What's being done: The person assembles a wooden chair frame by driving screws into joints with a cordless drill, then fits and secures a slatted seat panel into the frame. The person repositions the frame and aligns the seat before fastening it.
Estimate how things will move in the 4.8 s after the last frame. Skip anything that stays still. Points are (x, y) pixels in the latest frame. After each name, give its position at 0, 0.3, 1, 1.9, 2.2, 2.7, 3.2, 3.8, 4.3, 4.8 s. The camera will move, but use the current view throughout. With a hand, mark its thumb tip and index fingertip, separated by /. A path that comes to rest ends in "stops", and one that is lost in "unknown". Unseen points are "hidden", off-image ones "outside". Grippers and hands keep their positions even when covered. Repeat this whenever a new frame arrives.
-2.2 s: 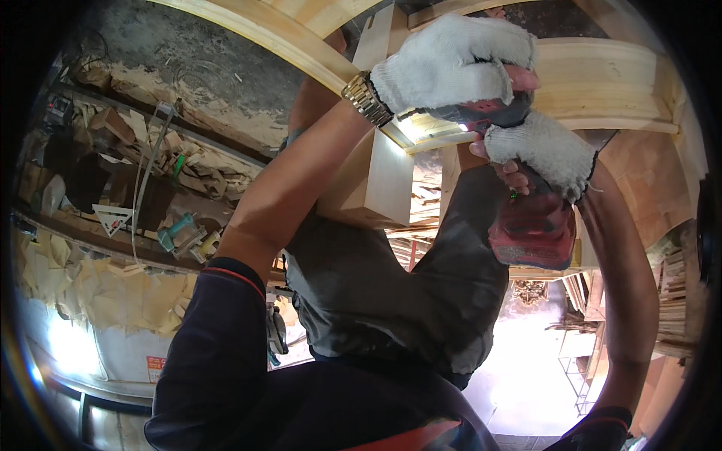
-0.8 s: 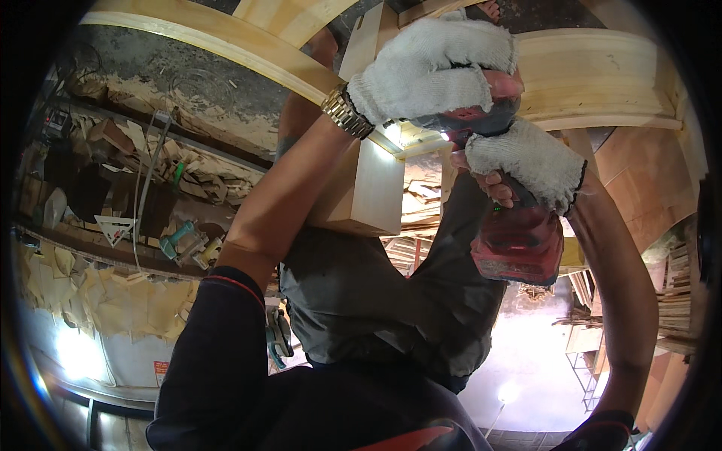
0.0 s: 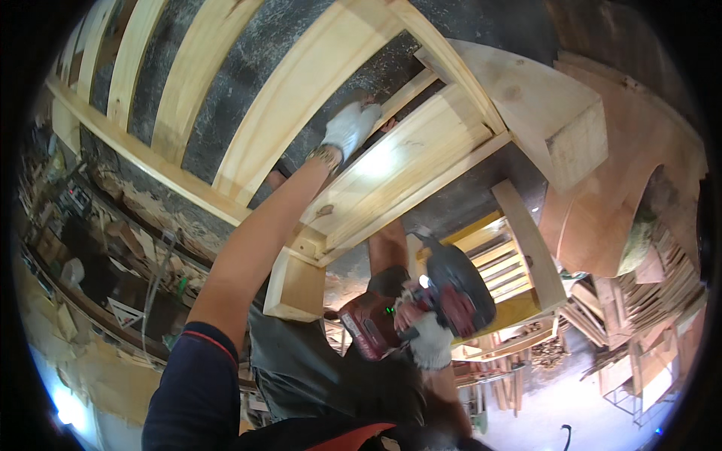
red and black cordless drill: (426, 304) (428, 300) (402, 290) (396, 313) (380, 391) (270, 401) (117, 367) (92, 337) (95, 348) (95, 348)
small black cup: hidden (375, 70) (375, 70) (252, 207) (215, 266) (187, 365) (139, 357) (128, 318) (122, 348) (122, 348)
left hand: (375, 108)/(366, 105) (347, 62)/(336, 71) (372, 90)/(357, 64) (379, 132)/(361, 107) (219, 317)/(217, 294) (192, 378)/(194, 375) (140, 369)/(145, 367) (127, 325)/(126, 322) (129, 363)/(133, 368) (79, 340)/(75, 336)
right hand: (402, 306)/(397, 293) (428, 317)/(436, 290) (412, 300)/(417, 279) (411, 304)/(413, 299) (400, 369)/(403, 365) (268, 368)/(269, 344) (119, 346)/(105, 333) (97, 324)/(86, 310) (113, 310)/(104, 290) (283, 293)/(300, 281)

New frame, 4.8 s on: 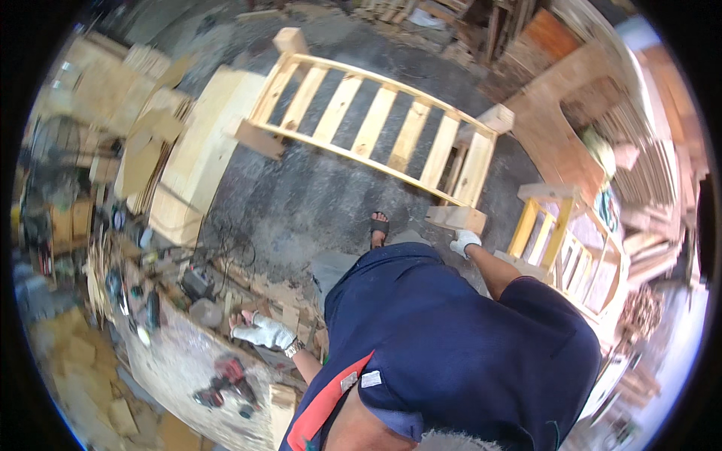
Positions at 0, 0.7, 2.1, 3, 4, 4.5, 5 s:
long slatted wooden bench frame: (373, 123) (373, 123) (381, 108) (349, 159) (366, 135) (370, 134) (362, 140)
left hand: (243, 314)/(231, 317) (260, 133)/(267, 145) (288, 112)/(288, 117) (268, 138)/(270, 146) (297, 102)/(299, 109) (217, 149)/(198, 131) (194, 168)/(179, 149)
right hand: (452, 245)/(457, 240) (422, 210)/(416, 219) (434, 177)/(427, 173) (406, 211)/(403, 214) (422, 167)/(411, 168) (416, 274)/(434, 293) (425, 288)/(449, 298)

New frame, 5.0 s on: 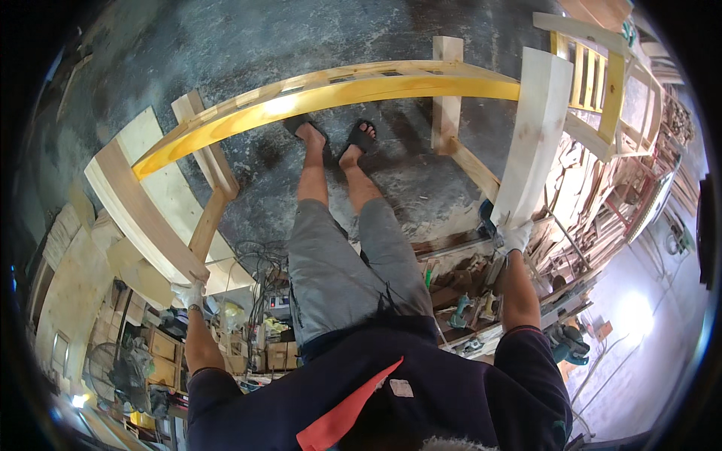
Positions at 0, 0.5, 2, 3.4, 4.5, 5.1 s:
long slatted wooden bench frame: (322, 90) (310, 54) (303, 17) (330, 69) stops
left hand: (200, 281)/(172, 284) (150, 275)/(125, 271) (153, 219)/(153, 220) (232, 210)/(213, 196) (285, 155)/(281, 140) (403, 324)/(430, 311)
right hand: (500, 221)/(526, 219) (546, 196)/(576, 190) (531, 136)/(538, 133) (459, 227)/(467, 216) (432, 316)/(428, 296) (389, 338)/(383, 329)

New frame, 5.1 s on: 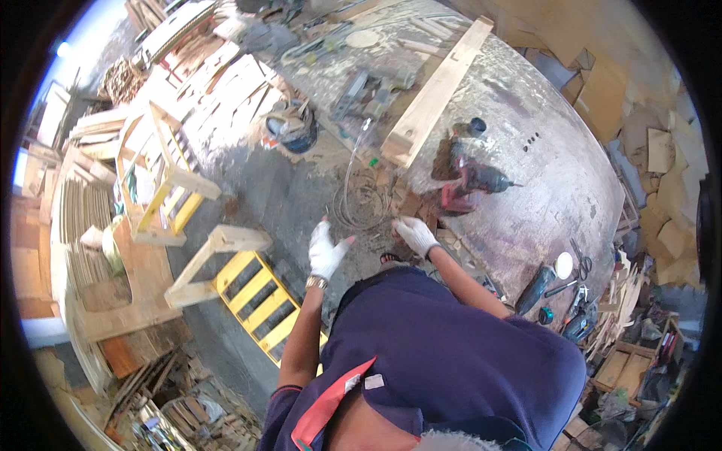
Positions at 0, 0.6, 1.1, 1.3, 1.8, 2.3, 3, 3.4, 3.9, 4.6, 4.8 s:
long notched wooden rail: (441, 87) (449, 78) (411, 154) (389, 212) (301, 223) (250, 418) (287, 349) (281, 341) (281, 333) (285, 325) (289, 324)
left hand: (351, 240)/(324, 221) (405, 163)/(385, 140) (346, 307)/(323, 289) (335, 361)/(314, 345) (333, 375)/(299, 372) (285, 425)/(266, 423) (337, 422)/(334, 406) (332, 416)/(331, 402) (328, 402)/(331, 394) (332, 388)/(339, 385) (339, 378)/(346, 384)
right hand: (395, 224)/(396, 230) (445, 250)/(448, 254) (414, 200)/(399, 209) (408, 179)/(389, 187) (307, 174)/(292, 197) (250, 360)/(258, 350) (231, 298)/(240, 290) (244, 293)/(256, 286) (247, 281)/(256, 275) stops

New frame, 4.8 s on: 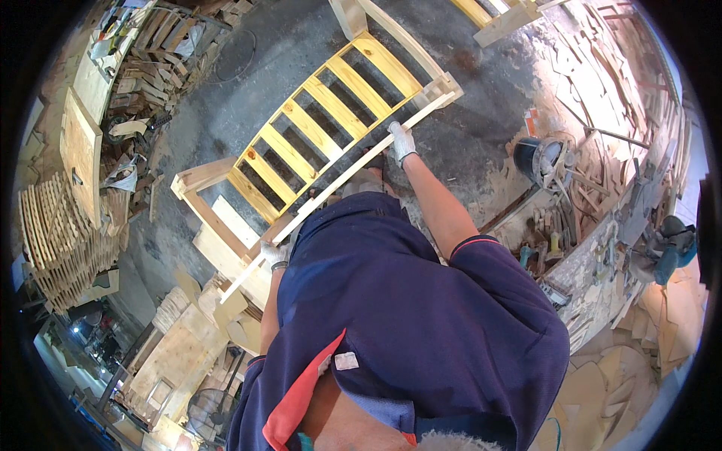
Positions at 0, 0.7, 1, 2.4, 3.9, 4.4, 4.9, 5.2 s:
long notched wooden rail: (335, 185) (329, 198) (321, 194) (335, 203) (350, 203) (317, 216) (317, 218) (311, 227)
left hand: (275, 233)/(270, 240) (282, 227)/(289, 225) (293, 209)/(295, 210) (320, 212)/(328, 209) (315, 221)/(321, 219) (314, 206)/(320, 204) (291, 242)/(295, 238) (270, 262)/(276, 256)
right hand: (389, 124)/(392, 127) (401, 119)/(400, 124) (391, 123)/(409, 110) (331, 184)/(347, 174) (425, 129)/(431, 137) (357, 191)/(340, 174) (328, 214)/(319, 204) (337, 215)/(329, 204)

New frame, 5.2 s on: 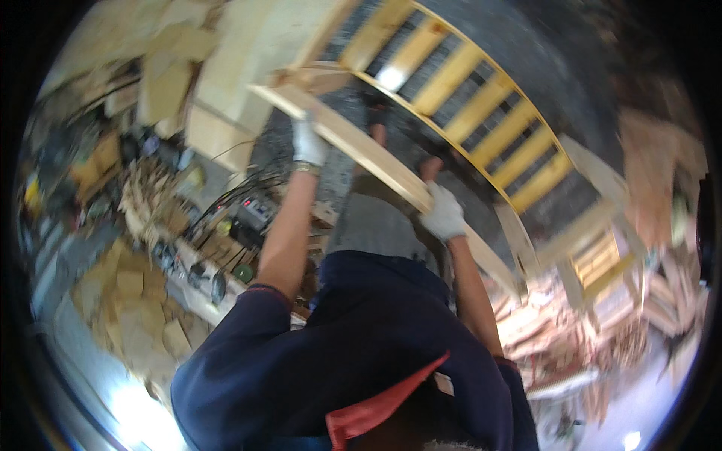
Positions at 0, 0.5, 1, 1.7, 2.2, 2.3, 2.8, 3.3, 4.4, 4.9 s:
long notched wooden rail: (389, 171) (389, 159) (392, 155) (405, 154) (378, 147) stops
left hand: (309, 112)/(315, 110) (363, 128)/(353, 123) (369, 132)/(360, 125) (334, 118)/(324, 120) (283, 83)/(296, 82) (283, 83)/(296, 84) (282, 84)/(295, 85) (287, 82)/(292, 82) (291, 88)/(295, 86) (290, 89)/(292, 88)
right hand: (420, 210)/(427, 192) (449, 233)/(453, 213) (454, 233)/(457, 213) (456, 230)/(456, 206) (458, 228)/(459, 204) (459, 227)/(460, 203) (459, 223)/(459, 202) (456, 219)/(457, 198) (455, 233)/(456, 214) (459, 237)/(459, 215)

